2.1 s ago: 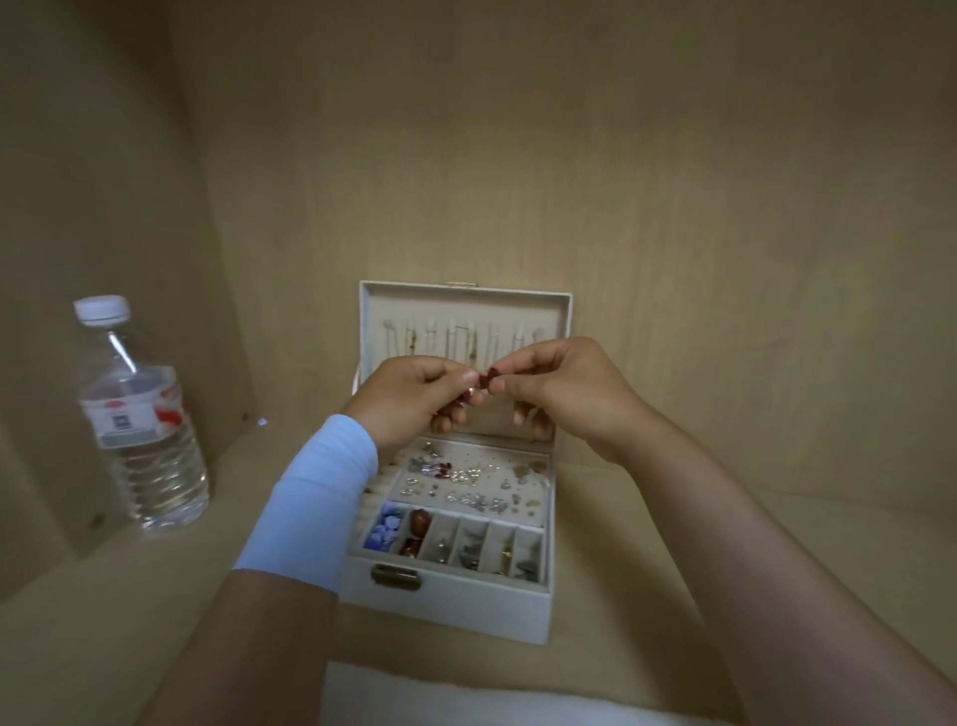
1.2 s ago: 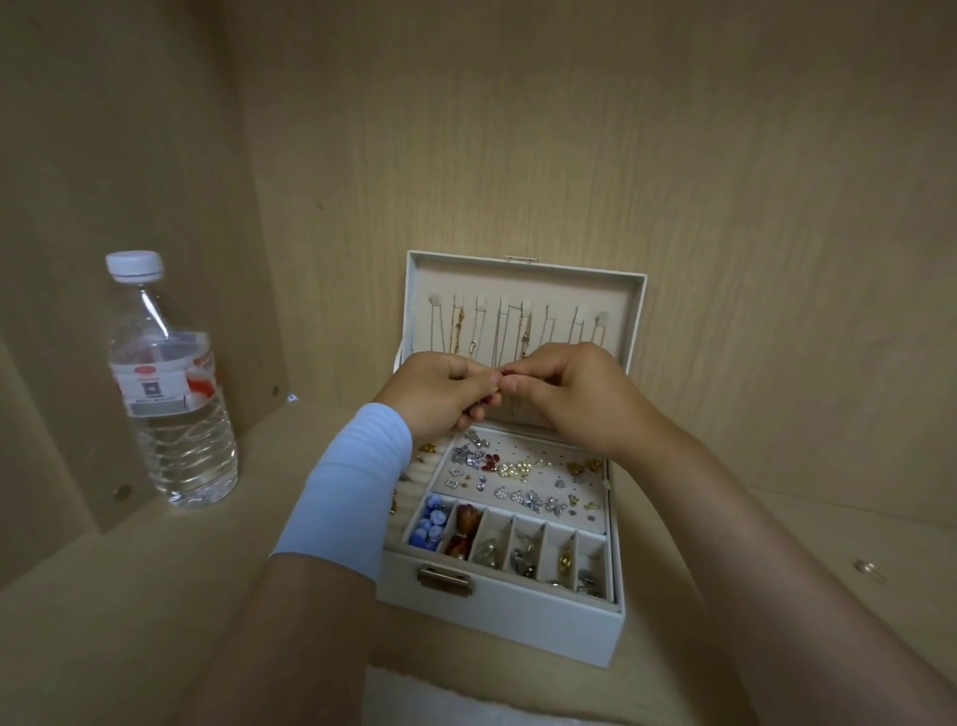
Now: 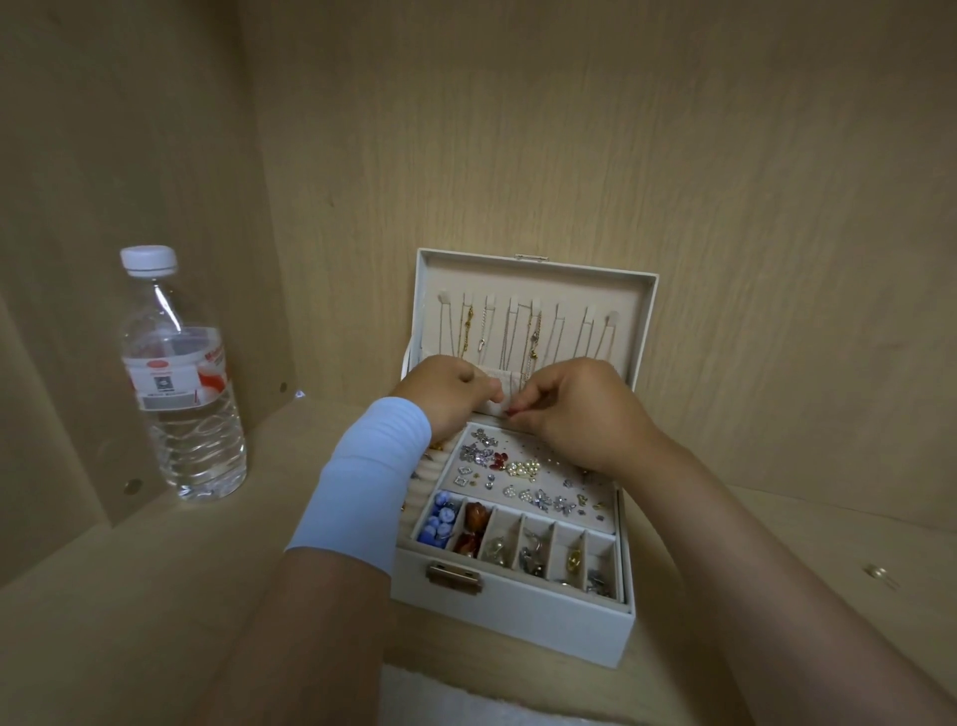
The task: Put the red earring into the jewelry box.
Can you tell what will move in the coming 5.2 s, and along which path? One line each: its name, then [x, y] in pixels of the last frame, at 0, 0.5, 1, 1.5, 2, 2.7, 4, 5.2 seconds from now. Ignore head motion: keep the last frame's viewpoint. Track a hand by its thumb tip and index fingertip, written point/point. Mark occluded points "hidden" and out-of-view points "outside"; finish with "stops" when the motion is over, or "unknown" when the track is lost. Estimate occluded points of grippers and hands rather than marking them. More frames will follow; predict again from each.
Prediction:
red earring with pearl: [508, 412] [503, 436] stops
red earring with pearl: hidden hidden [499, 369] [519, 360] [525, 368] [525, 439] hidden [522, 448]
left hand: [497, 375]/[503, 391] [495, 357]/[497, 376] [490, 363]/[505, 358] [514, 362]/[518, 366] [516, 363]/[521, 359] [510, 414]/[519, 413] [599, 401]/[607, 400] [855, 571]/[851, 574]
right hand: [508, 419]/[510, 414] [503, 440]/[504, 441] [508, 390]/[512, 364] [525, 373]/[517, 353] [528, 378]/[524, 361] [524, 445]/[520, 438] [629, 430]/[627, 437] [858, 575]/[842, 564]

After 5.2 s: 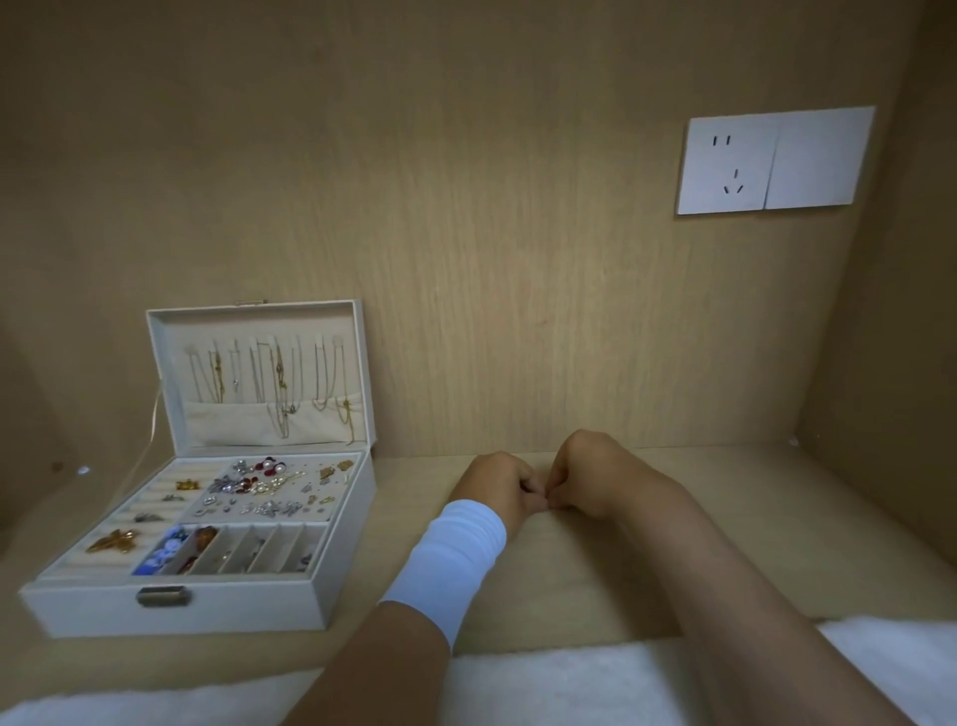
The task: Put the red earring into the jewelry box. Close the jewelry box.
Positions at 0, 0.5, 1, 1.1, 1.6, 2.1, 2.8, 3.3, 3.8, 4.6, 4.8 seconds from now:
small pearl stud earring: hidden [498, 502] hidden hidden hidden hidden [281, 461] stops
small pearl stud earring: hidden [489, 505] hidden hidden hidden hidden hidden [265, 412] [261, 409] [289, 458] [290, 460]
left hand: [541, 497]/[543, 501] [486, 507]/[495, 508] [449, 505]/[460, 507] [449, 511]/[458, 511] [341, 434]/[344, 436] [256, 422]/[257, 417] [271, 427]/[278, 418] [278, 418]/[280, 409] [286, 420]/[285, 403] [301, 458]/[303, 458] [299, 454]/[302, 454]
right hand: [549, 500]/[543, 495] [501, 512]/[505, 512] [480, 529]/[465, 516] [469, 529]/[462, 520] [369, 443]/[372, 454] [290, 437]/[285, 436] [297, 459]/[284, 459] [299, 423]/[286, 411] [289, 410]/[283, 412] [307, 456]/[310, 461] [304, 459]/[306, 459]

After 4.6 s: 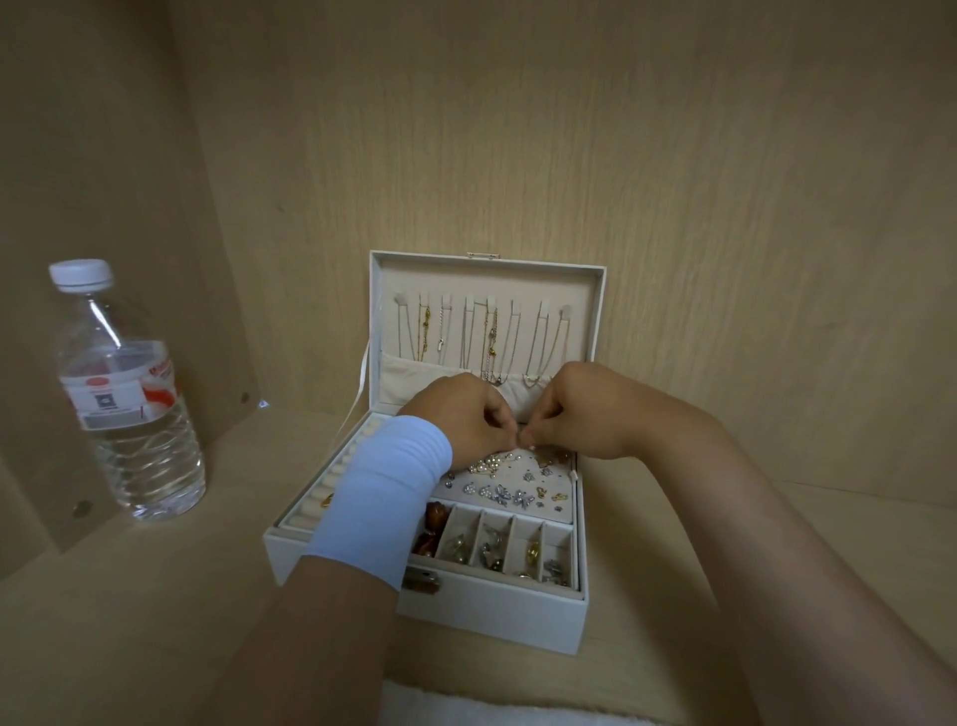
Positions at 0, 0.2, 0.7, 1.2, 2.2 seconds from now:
white jewelry box: [467, 475] [467, 475] [460, 469] [445, 466] [416, 555]
left hand: [514, 438]/[518, 439] [513, 433]/[518, 435] [430, 302]/[406, 267] [382, 264]/[351, 215] [317, 527]/[322, 477]
right hand: [523, 438]/[524, 444] [517, 441]/[518, 440] [591, 318]/[597, 300] [595, 281]/[614, 244] [537, 586]/[514, 500]

